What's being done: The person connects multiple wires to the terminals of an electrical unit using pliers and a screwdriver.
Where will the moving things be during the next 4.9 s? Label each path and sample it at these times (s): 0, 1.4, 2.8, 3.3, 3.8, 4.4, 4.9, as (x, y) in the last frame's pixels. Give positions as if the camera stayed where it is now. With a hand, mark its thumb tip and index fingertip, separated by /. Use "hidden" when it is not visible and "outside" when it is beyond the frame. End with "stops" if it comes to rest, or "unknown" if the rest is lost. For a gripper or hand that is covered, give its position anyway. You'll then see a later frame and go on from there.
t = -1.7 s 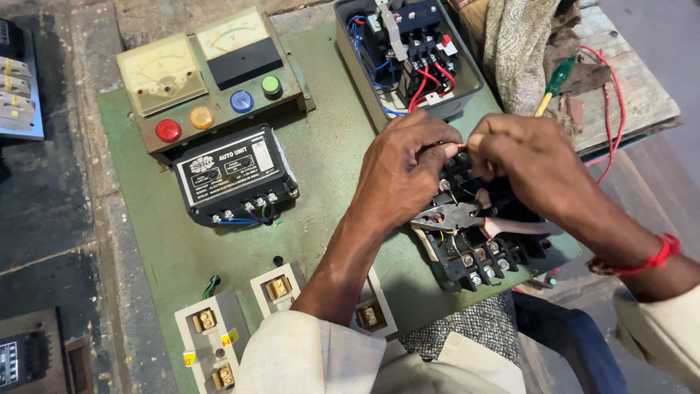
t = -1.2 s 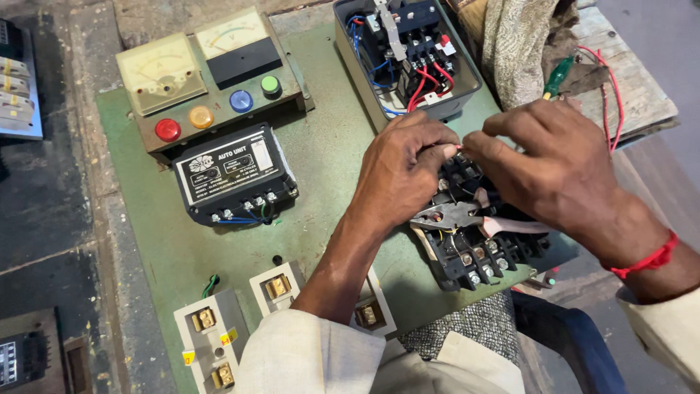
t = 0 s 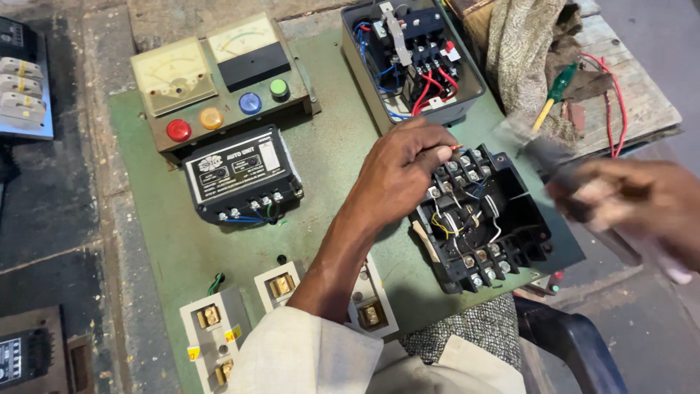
pliers with pink handles: (563, 175) (539, 173) (547, 174) (538, 168) (526, 188) (537, 143) (484, 147)
short red wire: (454, 148) (453, 161) (454, 152) (452, 157) (447, 158) (438, 127) (440, 128)
left hand: (447, 150)/(453, 149) (450, 166)/(452, 162) (449, 155)/(452, 150) (449, 162)/(452, 157) (436, 157)/(444, 164) (431, 137)/(443, 135) (438, 136)/(451, 129)
right hand: (589, 224)/(553, 190) (566, 195)/(570, 146) (569, 218)/(549, 178) (600, 199)/(575, 136) (586, 225)/(555, 194) (562, 199)/(568, 125) (519, 195)/(518, 111)

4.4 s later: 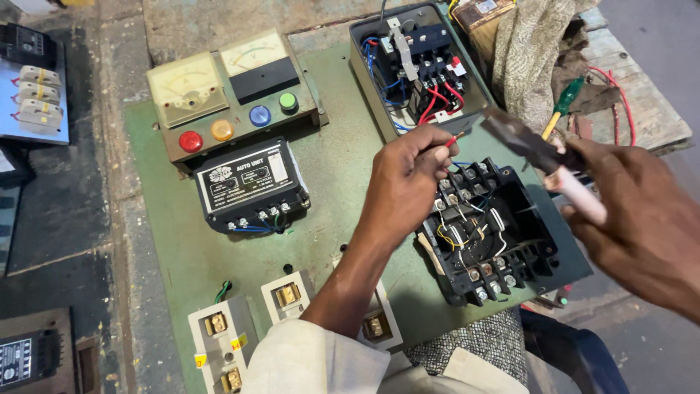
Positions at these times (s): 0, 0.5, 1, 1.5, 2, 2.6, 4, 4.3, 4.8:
pliers with pink handles: (549, 160) (498, 163) (497, 166) (498, 178) (501, 181) (500, 151) (493, 165) (490, 163) (495, 183)
short red wire: (452, 141) (453, 142) hidden hidden hidden hidden (428, 122) hidden hidden
left hand: (445, 151)/(456, 149) (452, 150)/(464, 143) (449, 154)/(465, 140) (453, 157)/(464, 157) (452, 159)/(463, 147) (446, 166)/(460, 152) (450, 145)/(446, 154) (458, 143)/(453, 153) (453, 155)/(461, 150)
right hand: (573, 216)/(581, 143) (530, 211)/(532, 129) (534, 215)/(536, 147) (527, 227)/(534, 173) (510, 239)/(510, 193) (515, 177)/(527, 109) (525, 214)/(513, 162) (510, 221)/(512, 178) (458, 152)/(456, 134)

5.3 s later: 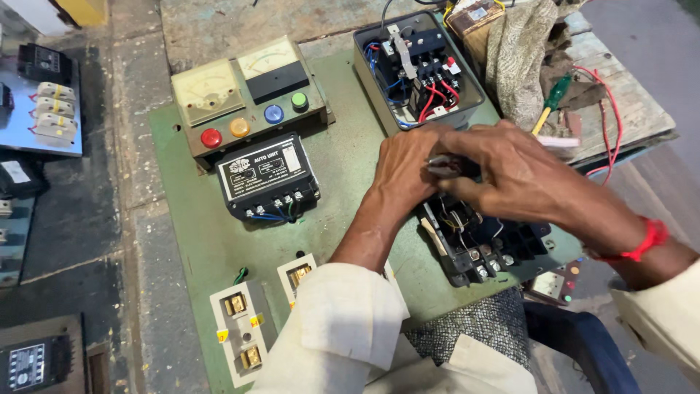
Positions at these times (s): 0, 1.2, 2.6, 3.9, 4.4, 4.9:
pliers with pink handles: (470, 166) hidden (485, 197) (544, 141) (529, 165) (502, 142)
short red wire: hidden hidden (461, 138) (462, 126) (457, 116) (451, 116)
left hand: (452, 159)/(450, 145) (452, 135)/(443, 131) (439, 144)/(457, 131) (450, 133)/(459, 130) (451, 123)/(457, 120) (450, 123)/(462, 121)
right hand: (442, 183)/(437, 165) (460, 203)/(471, 189) (478, 136)/(476, 132) (559, 193)/(507, 162) (535, 214)/(514, 177) (521, 191)/(524, 127)

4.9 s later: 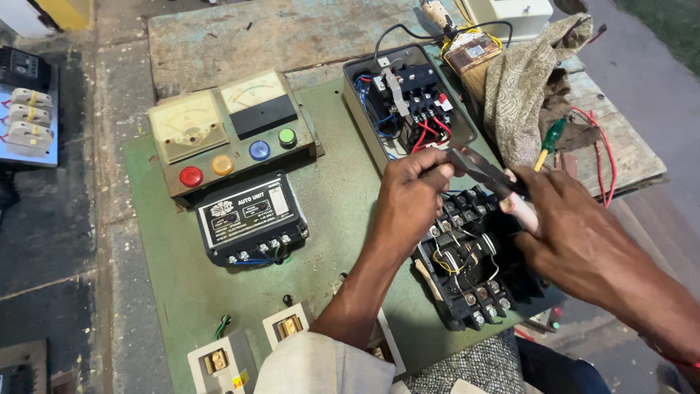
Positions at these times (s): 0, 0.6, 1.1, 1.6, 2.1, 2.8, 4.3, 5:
pliers with pink handles: (504, 189) (497, 189) (496, 205) (494, 180) (493, 198) (490, 211) (486, 270) (485, 247)
short red wire: (452, 160) hidden hidden hidden hidden hidden (426, 145) (464, 193)
left hand: (451, 168)/(463, 166) (450, 179)/(467, 165) (454, 185)/(457, 177) (443, 190)/(459, 172) (453, 178)/(459, 176) (447, 182)/(455, 171) (426, 165)/(410, 172) (453, 200)/(461, 193)
right hand: (522, 239)/(526, 172) (512, 224)/(519, 172) (512, 260)/(502, 245) (501, 204)/(506, 149) (512, 235)/(509, 208) (475, 168)/(471, 210) (418, 365)/(452, 338) (463, 233)/(477, 209)

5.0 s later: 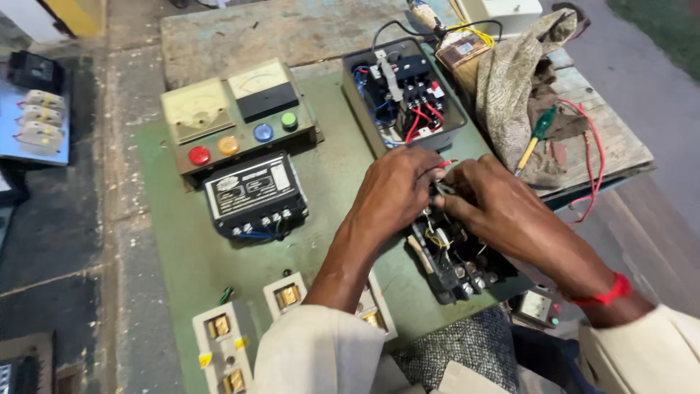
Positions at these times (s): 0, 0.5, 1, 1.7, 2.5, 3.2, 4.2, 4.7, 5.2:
pliers with pink handles: (465, 216) (478, 217) (478, 217) (481, 217) (521, 188) (490, 173) (481, 172) stops
short red wire: (444, 165) (444, 162) (450, 165) (445, 159) (450, 145) (448, 147) hidden hidden hidden
left hand: (434, 172)/(442, 166) (422, 172)/(438, 166) (428, 167)/(441, 159) (427, 166)/(441, 156) (439, 161)/(443, 151) (441, 159)/(444, 151) (439, 158)/(447, 153) (437, 161)/(447, 149) (442, 153)/(439, 160)
right hand: (445, 203)/(458, 183) (458, 168)/(455, 152) (461, 153)/(464, 179) (472, 240)/(476, 208) (521, 223)/(510, 199) (511, 216)/(509, 187) (505, 213)/(508, 177) (494, 199)/(496, 164) (470, 208)/(482, 169)

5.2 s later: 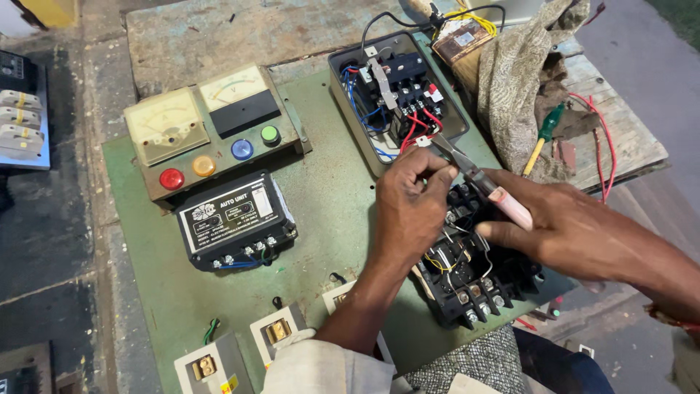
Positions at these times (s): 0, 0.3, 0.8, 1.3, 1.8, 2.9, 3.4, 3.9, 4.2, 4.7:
pliers with pink handles: (488, 187) (481, 203) (466, 192) (504, 247) (525, 262) (479, 250) stops
short red wire: hidden hidden hidden (448, 193) (428, 193) (450, 173) (449, 165) (443, 171) (437, 170) (434, 172)
left hand: (451, 170)/(448, 178) (440, 175)/(447, 170) (442, 195)/(433, 177) (449, 193)/(435, 190) (424, 191)/(434, 172) (427, 180)/(441, 170) (445, 180)/(441, 174) (442, 181)/(440, 168) (445, 171)/(434, 162) (431, 162)/(439, 169)
right hand: (482, 229)/(494, 179) (454, 177)/(457, 172) (420, 227)/(425, 196) (406, 296)/(431, 280) (446, 254)/(488, 218) (466, 174)/(469, 156) (458, 169)/(452, 164) (458, 174)/(449, 167) (451, 179)/(442, 169) (445, 180)/(440, 175)

